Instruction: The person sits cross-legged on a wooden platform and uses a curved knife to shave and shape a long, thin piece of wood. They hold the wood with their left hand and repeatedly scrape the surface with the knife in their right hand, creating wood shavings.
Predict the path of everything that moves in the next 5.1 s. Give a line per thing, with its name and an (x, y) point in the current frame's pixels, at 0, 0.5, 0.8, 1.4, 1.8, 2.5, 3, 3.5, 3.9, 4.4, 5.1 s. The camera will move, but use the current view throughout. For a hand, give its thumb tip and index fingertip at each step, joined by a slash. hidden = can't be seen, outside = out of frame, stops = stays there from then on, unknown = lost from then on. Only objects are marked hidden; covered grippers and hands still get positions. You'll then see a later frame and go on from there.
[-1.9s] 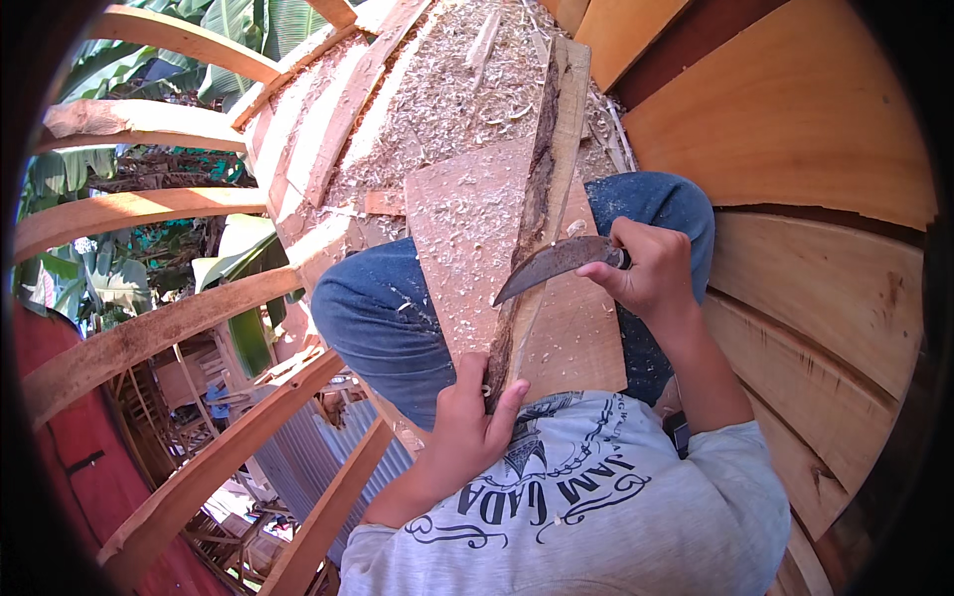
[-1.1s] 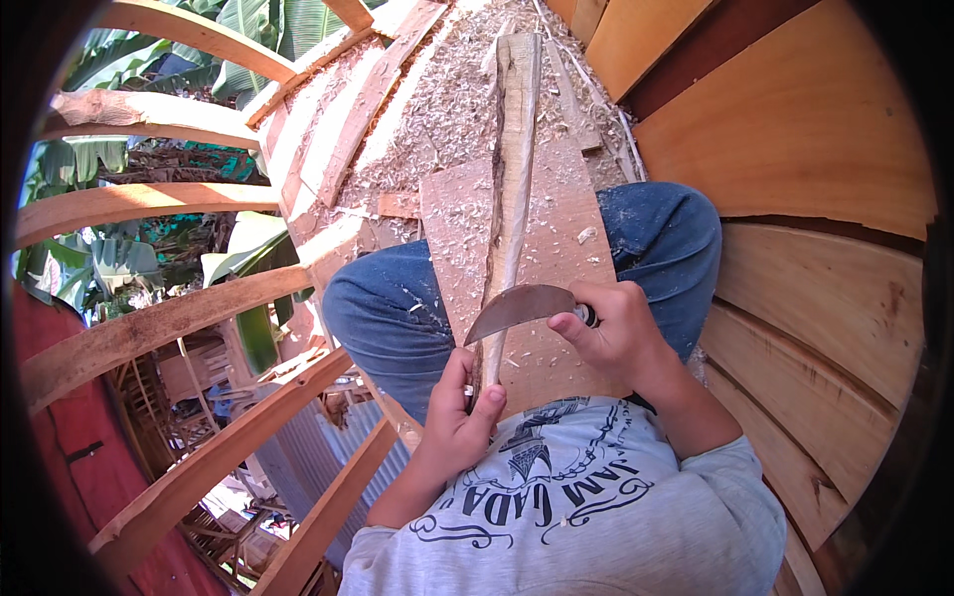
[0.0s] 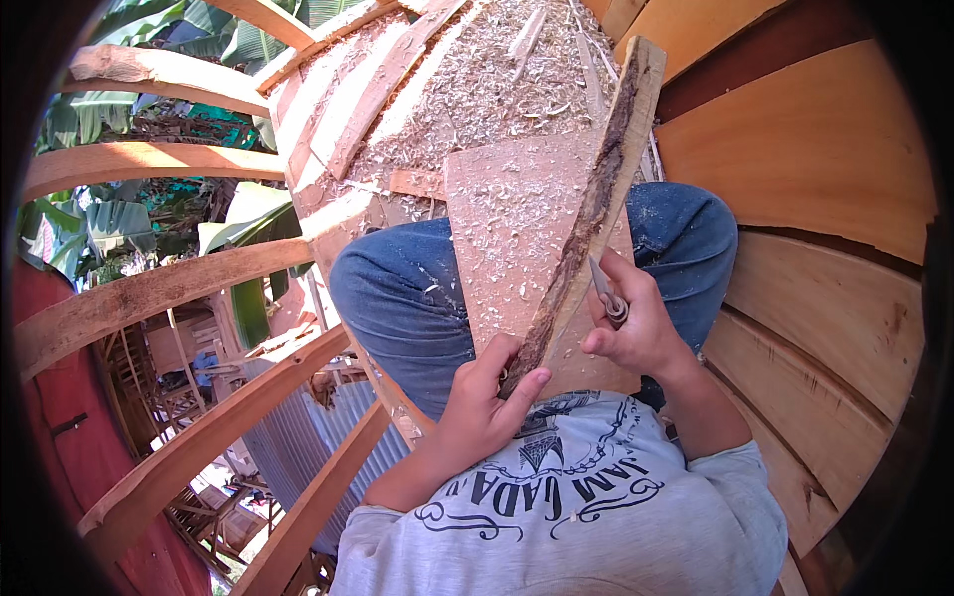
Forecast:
long bark-edged wooden strip: (596, 223) (614, 250) (618, 246) (627, 249) (629, 217) (571, 171) (566, 176) (558, 173) (553, 172) (537, 171) (520, 173)
curved knife: (604, 291) (628, 261) (633, 258) (638, 272) (604, 262) (556, 319) (581, 278) (563, 308) (596, 254) (559, 312) (553, 320)
left hand: (545, 373)/(528, 360) (504, 341)/(498, 289) (525, 367)/(530, 337) (498, 269)/(502, 206) (543, 376)/(519, 344) (524, 361)/(519, 338) (532, 363)/(519, 362) (534, 361)/(527, 333) (533, 365)/(523, 366) (536, 361)/(524, 353) (531, 359)/(517, 353)
right hand: (574, 304)/(577, 286) (566, 294)/(567, 288) (569, 293)/(572, 288) (575, 300)/(573, 287) (563, 284)/(567, 277) (561, 343)/(607, 323) (582, 298)/(644, 282) (562, 331)/(620, 307) (590, 287)/(645, 276) (555, 333)/(623, 302) (550, 345)/(613, 314)

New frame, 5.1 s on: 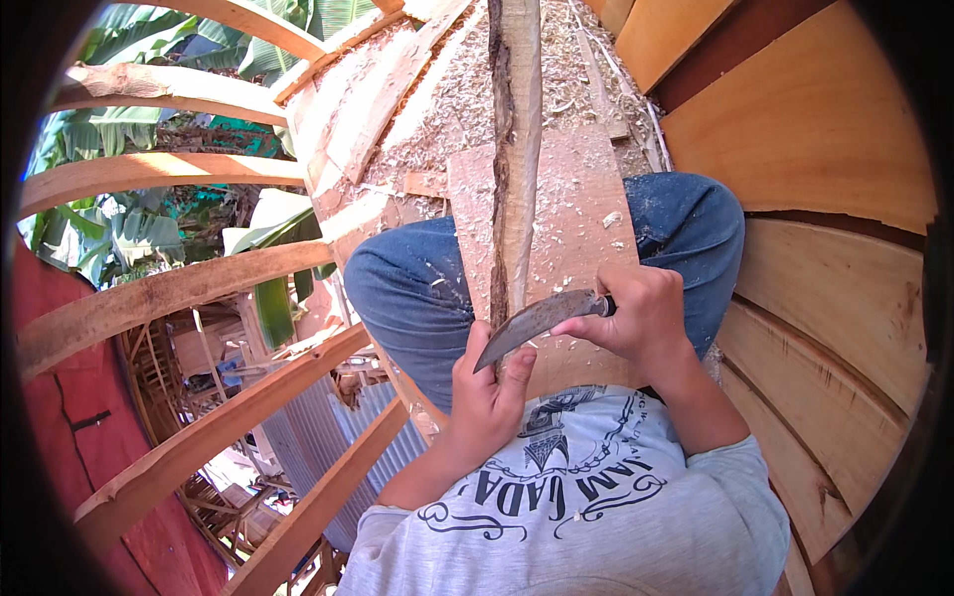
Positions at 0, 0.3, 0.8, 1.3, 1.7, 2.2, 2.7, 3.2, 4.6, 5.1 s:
long bark-edged wooden strip: (516, 167) (526, 168) (510, 168) (581, 181) (521, 178) (522, 184) (534, 151) (568, 147) (522, 139) (518, 134)
curved knife: (553, 310) (575, 261) (552, 314) (679, 174) (558, 316) (682, 182) (537, 284) (524, 321) (639, 180) (506, 260)
left hand: (529, 348)/(518, 342) (541, 351)/(526, 349) (533, 343)/(519, 344) (556, 364)/(536, 362) (545, 357)/(538, 341) (541, 368)/(534, 357) (513, 345)/(515, 336) (508, 346)/(497, 332) (487, 309)/(463, 308) (475, 312)/(461, 308)
right hand: (549, 333)/(615, 304) (579, 262)/(641, 263) (552, 337)/(614, 312) (655, 202)/(696, 230) (556, 339)/(622, 310) (670, 201)/(698, 230) (560, 294)/(590, 281) (544, 330)/(581, 305) (594, 236)/(620, 209) (553, 264)/(549, 240)

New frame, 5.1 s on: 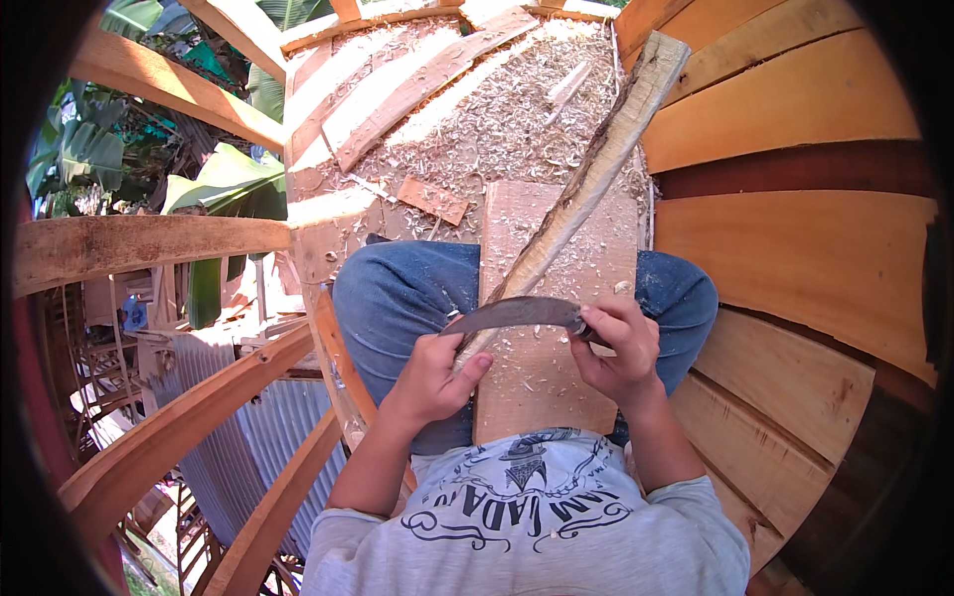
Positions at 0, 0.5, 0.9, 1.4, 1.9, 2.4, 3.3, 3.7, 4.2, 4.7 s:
long bark-edged wooden strip: (580, 194) (591, 195) (570, 192) (562, 196) (557, 197) (557, 202) (537, 187) stops
curved knife: (540, 311) (537, 318) (548, 293) (548, 293) (545, 285) (524, 307) (550, 273) (522, 305) (539, 276) (544, 267)
left hand: (493, 356)/(471, 347) (496, 351)/(480, 340) (495, 348)/(476, 336) (493, 345)/(478, 334) (491, 345)/(480, 328) (491, 339)/(473, 336) (485, 336)/(467, 339) (485, 338)/(467, 339) (481, 338)/(467, 335) (484, 334)/(470, 332)
right hand: (579, 323)/(596, 306) (574, 330)/(587, 314) (563, 328)/(577, 307) (572, 325)/(585, 302) (563, 329)/(577, 307) (555, 337)/(564, 317) (564, 317)/(577, 296) (555, 325)/(565, 304) (562, 312)/(575, 289) (551, 320)/(564, 295)

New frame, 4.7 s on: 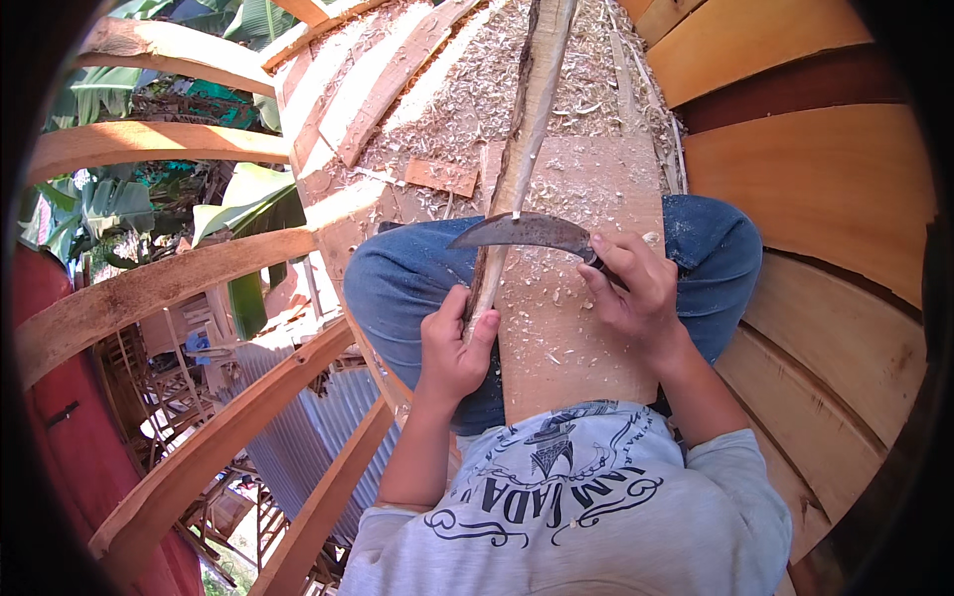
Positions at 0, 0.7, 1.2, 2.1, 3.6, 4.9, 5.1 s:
long bark-edged wooden strip: (523, 143) (533, 161) (545, 159) (526, 145) (527, 146) (533, 140) (532, 138)
curved knife: (549, 231) (553, 230) (553, 252) (555, 251) (566, 243) (552, 238) (553, 246)
left hand: (495, 312)/(484, 311) (504, 319)/(482, 318) (516, 329)/(486, 320) stops
right hand: (566, 288)/(573, 260) (577, 277)/(587, 252) (579, 312)/(584, 296) (587, 303)/(587, 279) (587, 295)/(594, 265) (580, 290)/(584, 272) (576, 284)/(586, 261)

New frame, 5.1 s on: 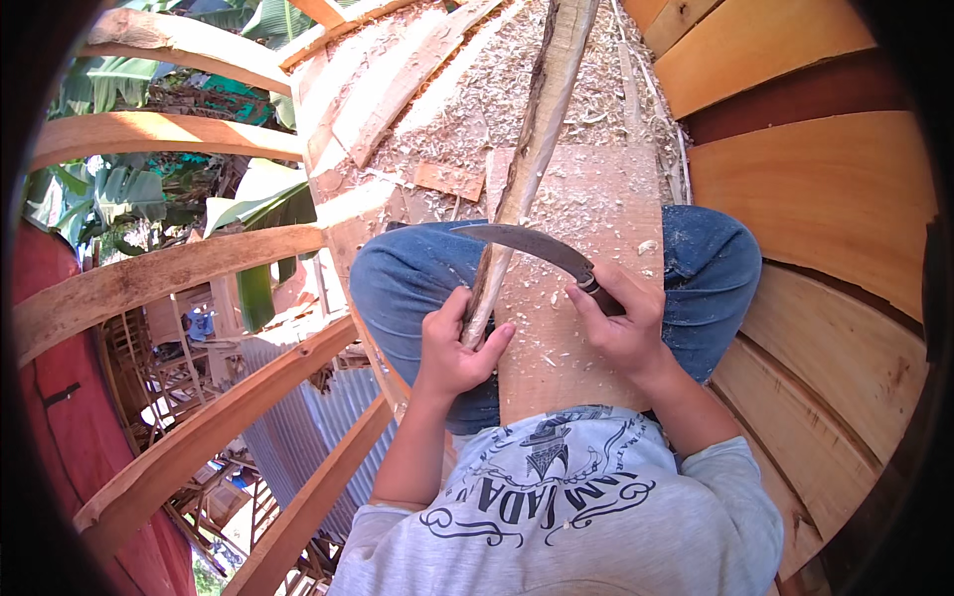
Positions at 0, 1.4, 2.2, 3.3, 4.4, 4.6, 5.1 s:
long bark-edged wooden strip: (535, 146) (526, 148) (533, 140) (548, 147) (539, 133) (499, 118) (602, 145)
curved knife: (552, 250) (548, 235) (582, 208) (557, 247) (727, 139) (618, 237) (581, 314)
left hand: (512, 325)/(478, 326) (509, 323)/(477, 322) (503, 320)/(479, 320) (505, 309)/(488, 308) (495, 308)/(480, 318) (482, 311)/(482, 327) (532, 364)/(521, 360)
right hand: (572, 289)/(583, 266) (565, 294)/(568, 268) (593, 275)/(597, 265) (574, 272)/(608, 272) (706, 171)/(724, 204) (627, 261)/(665, 269) (620, 315)/(669, 309)

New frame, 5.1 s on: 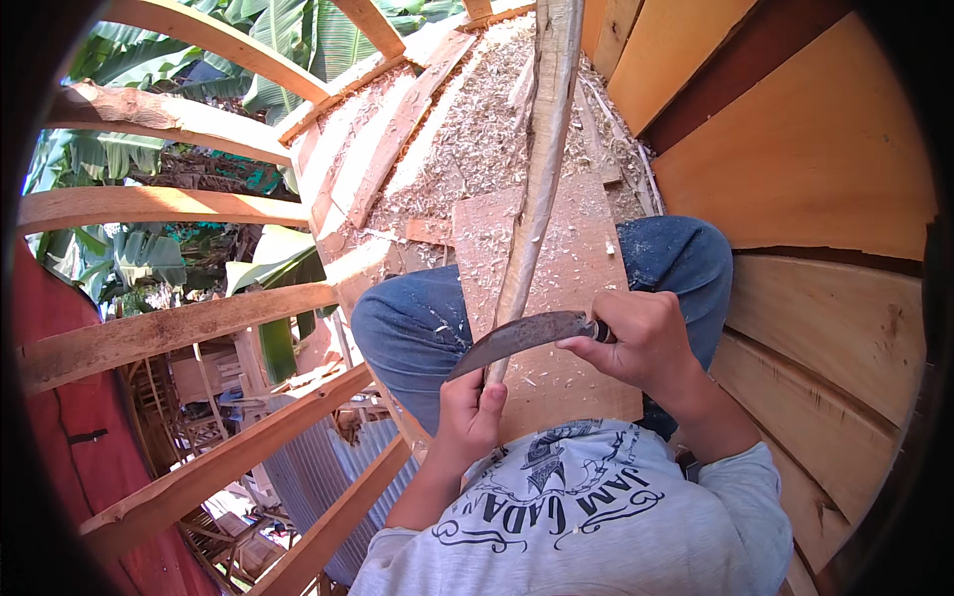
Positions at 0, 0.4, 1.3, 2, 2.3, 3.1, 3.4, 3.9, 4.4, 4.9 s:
long bark-edged wooden strip: (543, 179) (558, 182) (570, 190) (571, 188) (584, 191) (580, 195) (578, 200) (578, 188) (573, 182) (569, 185)
curved knife: (538, 329) (563, 291) (553, 331) (579, 280) (540, 353) (565, 307) (602, 244) (599, 242) (571, 285) (530, 351)
left hand: (503, 379)/(499, 379) (515, 379)/(502, 376) (525, 381)/(501, 381) (529, 375)/(504, 379) (534, 377)/(515, 361) (538, 381)/(514, 382) (542, 380)/(518, 381) (540, 378)/(517, 379) (533, 380)/(512, 380) (530, 380)/(508, 383)
right hand: (572, 325)/(625, 315) (572, 327)/(631, 317) (592, 313)/(639, 309) (588, 312)/(639, 308) (575, 334)/(625, 321) (600, 280)/(637, 278) (597, 291)/(638, 287) (601, 282)/(639, 284) (583, 301)/(607, 288) (565, 327)/(603, 313)

